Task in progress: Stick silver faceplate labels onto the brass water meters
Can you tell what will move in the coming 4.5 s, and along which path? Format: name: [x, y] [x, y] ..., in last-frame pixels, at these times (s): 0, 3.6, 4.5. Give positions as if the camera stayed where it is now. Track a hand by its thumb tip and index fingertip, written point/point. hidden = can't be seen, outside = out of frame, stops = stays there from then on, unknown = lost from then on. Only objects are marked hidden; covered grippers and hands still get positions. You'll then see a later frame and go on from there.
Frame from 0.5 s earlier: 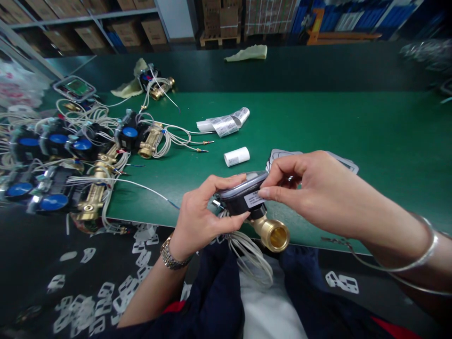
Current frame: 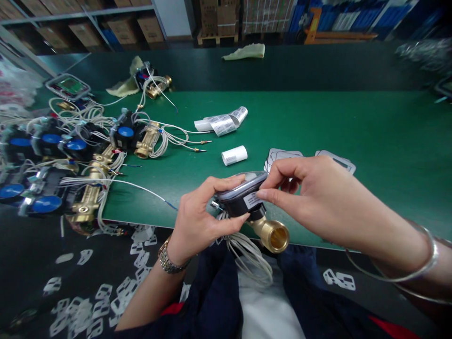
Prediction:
brass water meter with black housing: [247, 207] [246, 191] [246, 191]
white label roll: [234, 155] hidden [256, 141]
silver faceplate label: [338, 161] [342, 160] [370, 158]
right hand: [262, 191]/[268, 198] [352, 172]/[346, 156] [260, 143]/[261, 146]

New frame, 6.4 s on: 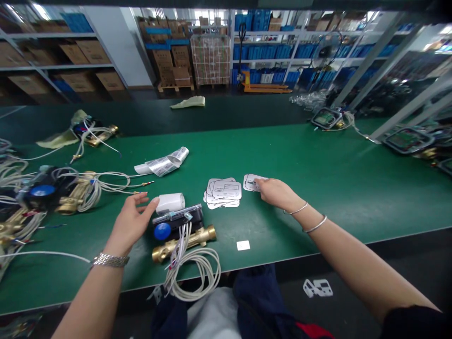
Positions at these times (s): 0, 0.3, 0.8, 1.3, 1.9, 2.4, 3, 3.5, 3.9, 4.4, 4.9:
silver faceplate label: [253, 183] [255, 185] [246, 262] [255, 287] [285, 225] [275, 245] [258, 241] stops
left hand: [160, 198]/[148, 195] [151, 202]/[137, 192] [233, 240]/[248, 229] [249, 250]/[255, 249] [269, 323]/[263, 313] [257, 245]/[249, 251] [244, 233]/[236, 234] [239, 229]/[234, 233] stops
right hand: [256, 193]/[257, 186] [259, 181]/[262, 181] [244, 240]/[246, 255] [254, 249]/[248, 264] [298, 206]/[284, 212] [292, 268]/[301, 236] [271, 237]/[277, 244] [266, 231]/[273, 238] stops

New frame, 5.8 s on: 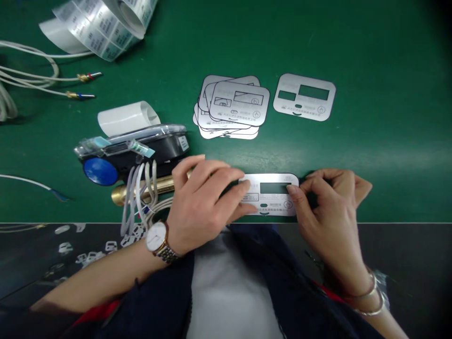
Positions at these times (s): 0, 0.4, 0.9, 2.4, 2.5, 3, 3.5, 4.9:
silver faceplate label: [269, 195] [270, 194] [250, 217] [270, 195] stops
left hand: [252, 203]/[245, 187] [238, 217]/[261, 197] [241, 224]/[250, 211] [248, 180]/[234, 180] [247, 180]/[235, 180] [247, 180]/[236, 181] [247, 180]/[235, 180] [256, 229]/[250, 193]
right hand: [291, 187]/[298, 197] [291, 189]/[298, 197] [264, 247]/[263, 259] [291, 187]/[299, 199] stops

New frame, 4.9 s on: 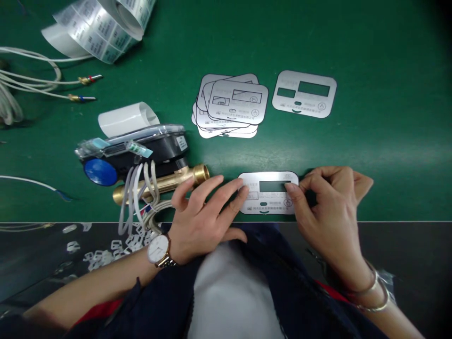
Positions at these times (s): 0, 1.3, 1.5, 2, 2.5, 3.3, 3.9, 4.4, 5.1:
brass water meter with black housing: [137, 162] [138, 173] [143, 169] [163, 209] [145, 215] [149, 211] [155, 210] stops
silver faceplate label: [268, 193] [380, 145] [315, 153] [256, 166] [138, 235] [99, 233] [107, 234] stops
small specification sticker: [251, 196] [329, 144] [281, 156] [245, 171] [136, 232] [110, 219] [118, 222] [118, 224] [120, 225]
left hand: [255, 228]/[249, 192] outside/[85, 135] [102, 186]/[95, 159] [125, 245]/[80, 251] [112, 256]/[58, 253] [45, 245]/[52, 255] [64, 243]/[61, 257] [67, 241]/[62, 256] [71, 241]/[63, 257]
right hand: [289, 185]/[298, 196] [401, 165]/[439, 148] [349, 180]/[355, 156] [270, 181]/[261, 172] [142, 265]/[190, 271] [138, 232]/[180, 249] [142, 234]/[178, 252] [136, 234]/[172, 250] [137, 237]/[168, 253]

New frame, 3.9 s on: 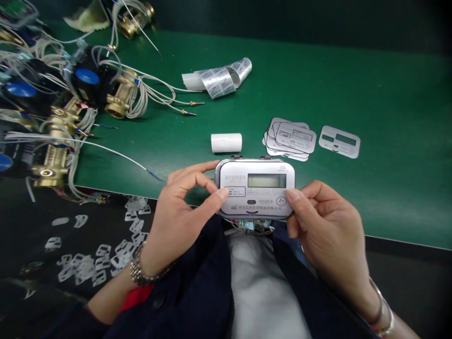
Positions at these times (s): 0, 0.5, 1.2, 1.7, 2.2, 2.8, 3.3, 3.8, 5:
brass water meter with black housing: [254, 190] [254, 190] [255, 192] [254, 192] [256, 195] [252, 200] [249, 204] [249, 202] [280, 217]
silver faceplate label: [256, 189] [256, 190] [256, 191] [255, 190] [255, 192] [251, 195] [251, 200] [251, 198] [307, 195]
small specification sticker: [236, 191] [236, 192] [236, 194] [235, 194] [234, 194] [232, 199] [232, 204] [231, 202] hidden
left hand: [224, 191]/[218, 200] [225, 190]/[217, 200] [225, 192]/[217, 201] [225, 192]/[216, 201] [239, 211]/[210, 170] [240, 209]/[223, 165] [236, 206]/[225, 169] [238, 206]/[225, 167] outside/[281, 192]
right hand: [288, 190]/[298, 210] [286, 189]/[295, 207] [283, 192]/[293, 208] [281, 194]/[294, 208] [279, 196]/[291, 210] [278, 193]/[287, 216] [283, 200]/[292, 210] [281, 193]/[299, 157] [299, 177]/[288, 196]

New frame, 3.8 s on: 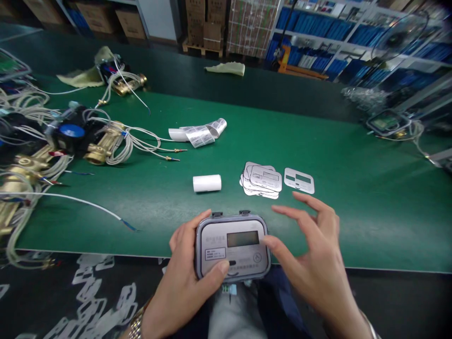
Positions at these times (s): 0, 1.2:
brass water meter with black housing: [232, 249] [269, 275]
silver faceplate label: [233, 249] [280, 241]
left hand: [221, 258]/[207, 217] outside/[255, 252]
right hand: [259, 242]/[268, 208] [271, 225]/[265, 243]

